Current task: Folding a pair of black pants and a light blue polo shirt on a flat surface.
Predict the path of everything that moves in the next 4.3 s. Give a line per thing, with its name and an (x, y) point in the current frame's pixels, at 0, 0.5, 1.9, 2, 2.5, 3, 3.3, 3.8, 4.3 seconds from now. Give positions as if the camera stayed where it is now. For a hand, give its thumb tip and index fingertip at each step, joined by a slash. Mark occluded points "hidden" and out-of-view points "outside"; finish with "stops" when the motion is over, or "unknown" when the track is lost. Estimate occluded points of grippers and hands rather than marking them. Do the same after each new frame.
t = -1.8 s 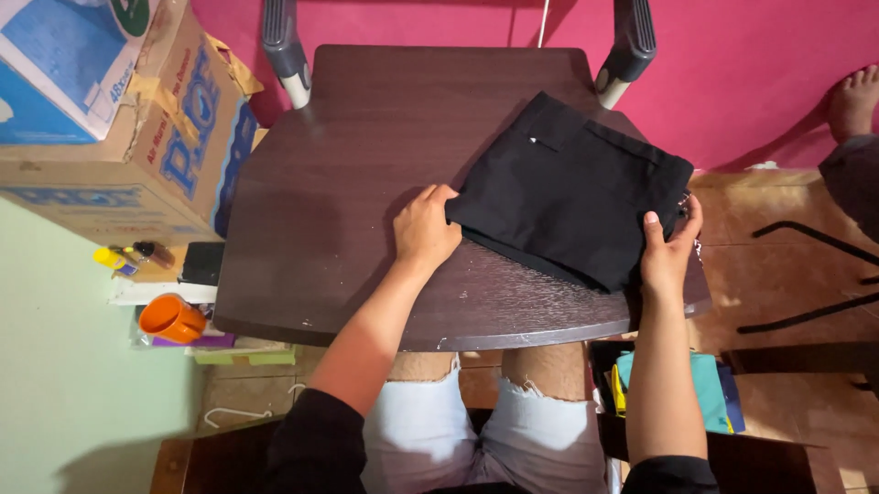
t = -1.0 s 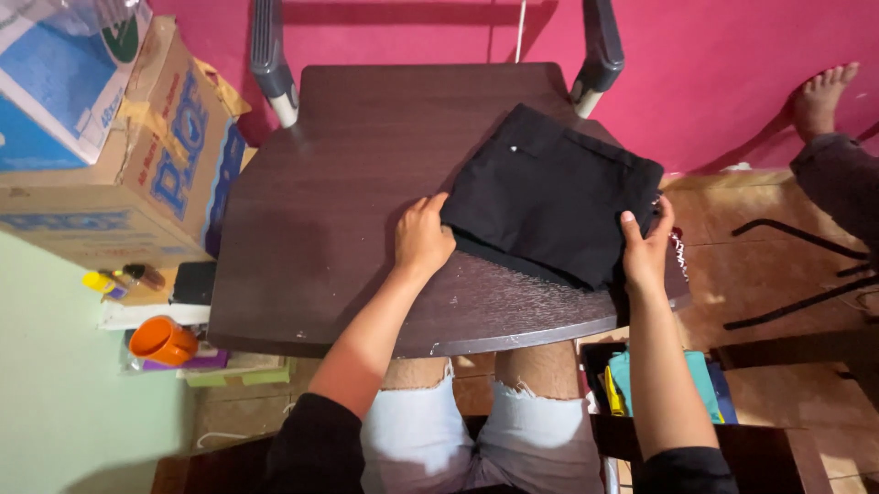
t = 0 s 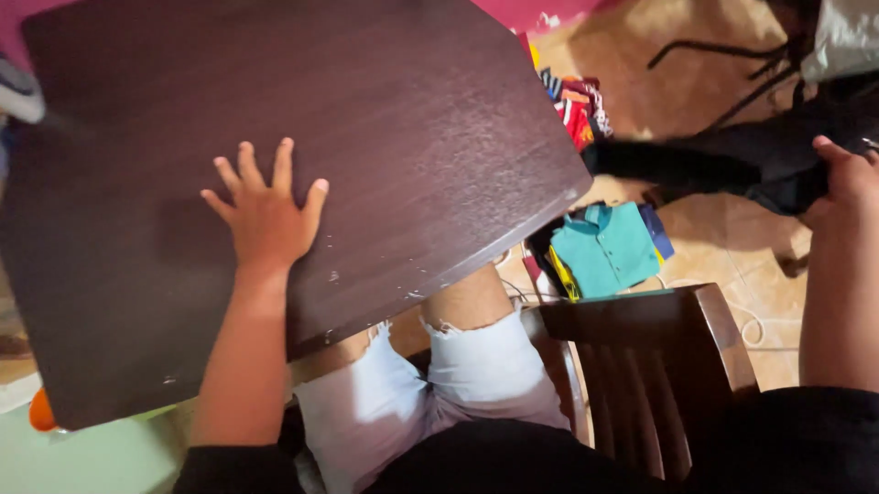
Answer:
black folded pants: (749, 162) (708, 254) (594, 138) stops
light blue polo shirt: (606, 251) (606, 251) (606, 251) (606, 251) (606, 251) (651, 100) outside (316, 143) (319, 156)
left hand: (322, 185)/(286, 143) (325, 178)/(293, 139) (332, 167)/(296, 127) (331, 167)/(296, 127) (337, 164)/(303, 125) (335, 185)/(300, 146) (313, 194)/(269, 150) (237, 209)/(219, 203) (197, 227)/(226, 183)
right hand: (812, 136)/(846, 128) (758, 210)/(805, 223) (548, 140)/(559, 129) (544, 150)/(555, 137) (574, 184)/(590, 159) (722, 60)/(733, 72) outside (459, 177)/(451, 128) (450, 191)/(435, 174)

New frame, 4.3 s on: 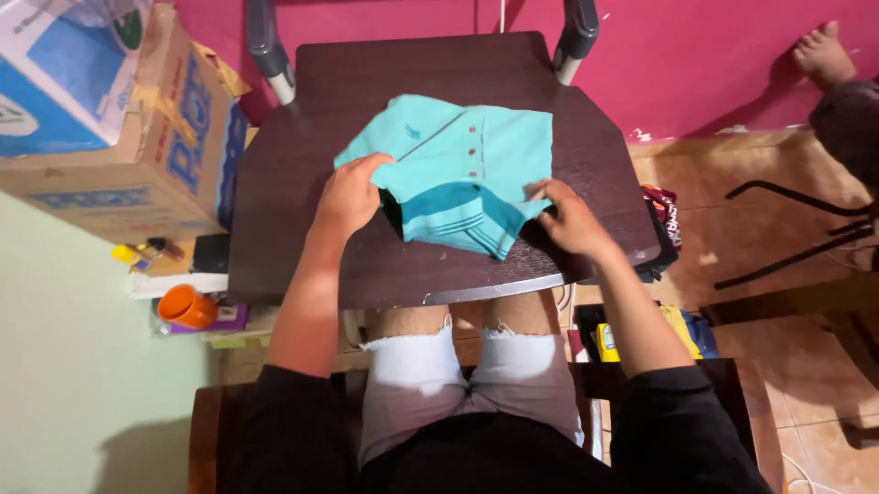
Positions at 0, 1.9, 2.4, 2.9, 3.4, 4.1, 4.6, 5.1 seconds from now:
light blue polo shirt: (453, 167) (457, 177) (455, 220) (457, 217) (454, 203) (449, 220) (445, 243) (449, 251)
left hand: (364, 186)/(394, 164) (319, 91)/(276, 22) (311, 200)/(263, 176) (361, 179)/(326, 151) (322, 186)/(291, 155) (356, 331)/(354, 317) (354, 374)/(349, 361) (361, 402)/(352, 394)
right hand: (538, 219)/(531, 203) (569, 63)/outside (586, 175)/(611, 153) (547, 164)/(577, 133) (582, 153)/(586, 145) (571, 318)/(565, 315) (575, 352)/(570, 330) (596, 330)/(584, 310)

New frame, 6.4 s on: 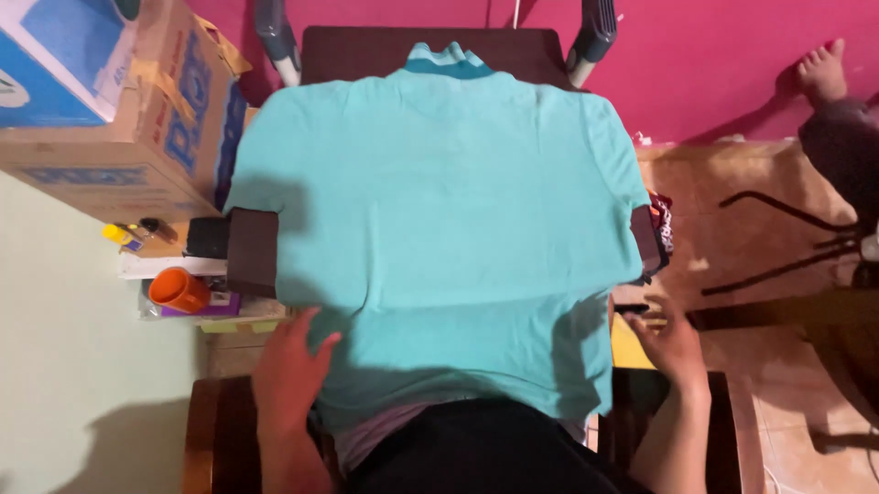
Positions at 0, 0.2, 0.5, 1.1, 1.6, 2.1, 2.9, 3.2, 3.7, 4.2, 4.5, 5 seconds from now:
light blue polo shirt: (453, 233) (453, 233) (453, 233) (460, 228) (459, 220) (458, 214) (450, 200) (447, 200) (449, 221) (444, 218) (449, 219) (447, 225)
left hand: (335, 338)/(315, 312) (360, 314)/(350, 283) (354, 269)/(349, 247) (339, 191)/(311, 170) (322, 191)/(294, 184) (353, 178)/(322, 151) (408, 109)/(381, 83) (375, 102)/(364, 79) (345, 364)/(312, 343) (338, 375)/(317, 379) (340, 396)/(329, 387) (305, 387)/(271, 363)
right hand: (627, 319)/(644, 300) (613, 281)/(614, 251) (597, 237)/(603, 210) (600, 211)/(627, 179) (605, 211)/(625, 187) (584, 206)/(599, 174) (487, 111)/(510, 86) (503, 105)/(523, 77) (571, 343)/(609, 326) (572, 379)/(583, 381) (605, 359)/(608, 352) (626, 352)/(654, 322)

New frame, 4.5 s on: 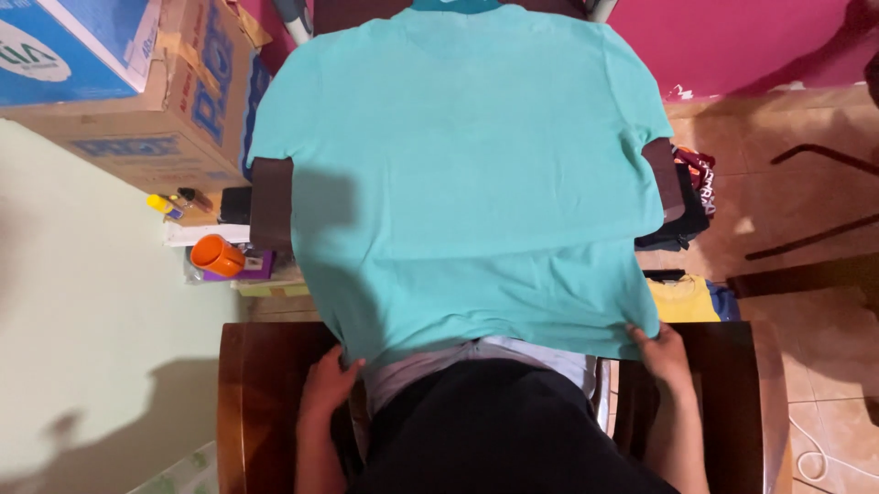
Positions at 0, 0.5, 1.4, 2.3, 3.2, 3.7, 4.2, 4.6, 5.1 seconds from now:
light blue polo shirt: (467, 185) (464, 190) (460, 155) (459, 148) stops
left hand: (361, 357)/(351, 349) (325, 346)/(294, 324) (330, 197)/(303, 181) (318, 184)/(290, 154) (337, 202)/(337, 171) (305, 212)/(311, 195) (286, 249)/(287, 244) (286, 217)/(285, 235) (281, 208)/(288, 219)
right hand: (629, 326)/(632, 319) (649, 318)/(682, 286) (642, 180)/(670, 158) (645, 159)/(663, 137) (607, 174)/(624, 141) (657, 200)/(663, 191) (658, 239)/(644, 224) (678, 232)/(667, 225) (571, 300)/(592, 277)

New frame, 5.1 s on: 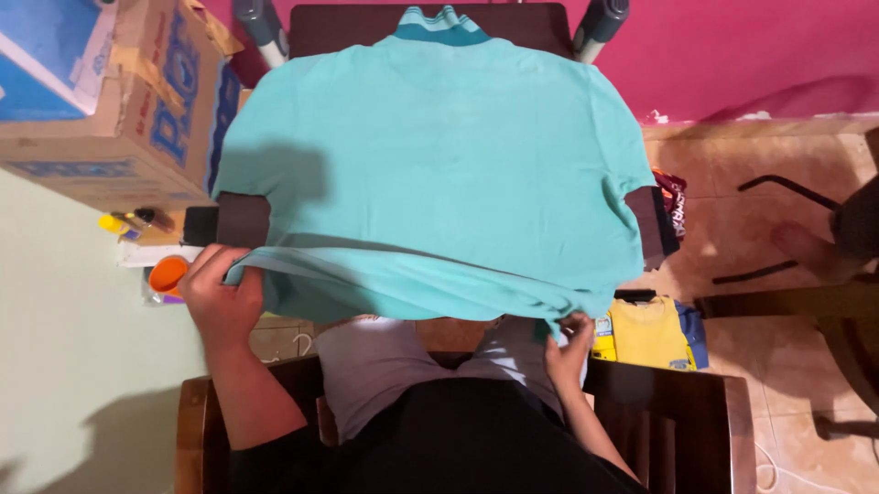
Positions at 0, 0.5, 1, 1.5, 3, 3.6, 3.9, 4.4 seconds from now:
left hand: (249, 253)/(257, 266) (248, 263)/(255, 278) (254, 275)/(258, 293) (262, 292)/(276, 288) (260, 303)/(240, 301) (270, 228)/(251, 207) (291, 206)/(280, 198) (255, 239)/(252, 226)
right hand: (550, 334)/(572, 312) (562, 286)/(528, 282) (534, 284)/(516, 277) (606, 342)/(600, 335) (654, 296)/(665, 311) (631, 240)/(672, 212) (592, 202)/(603, 176) (663, 244)/(655, 220)

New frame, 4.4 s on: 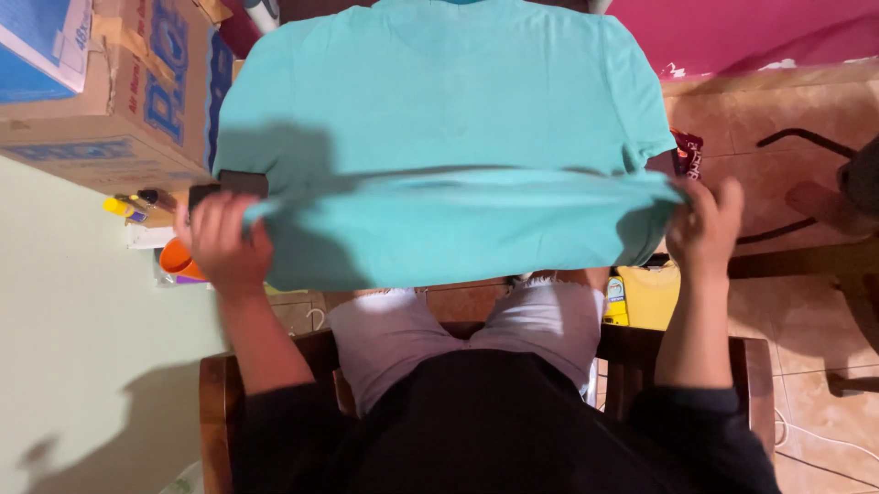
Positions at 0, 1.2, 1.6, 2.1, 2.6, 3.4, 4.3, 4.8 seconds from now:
light blue polo shirt: (450, 144) (448, 150) (452, 155) (449, 157) (447, 165) (439, 160) (455, 159) (464, 153)
left hand: (258, 222)/(254, 208) (243, 197)/(229, 186) (296, 288)/(288, 288) (264, 296)/(257, 295) (278, 311)/(255, 295) (259, 311)/(255, 310) (202, 135)/(239, 149) (206, 129)/(186, 111)
right hand: (685, 208)/(677, 182) (670, 181)/(687, 166) (644, 262)/(646, 256) (680, 265)/(690, 270) (679, 257)/(692, 256) (677, 266)/(689, 266) (679, 111)/(639, 129) (704, 105)/(720, 101)

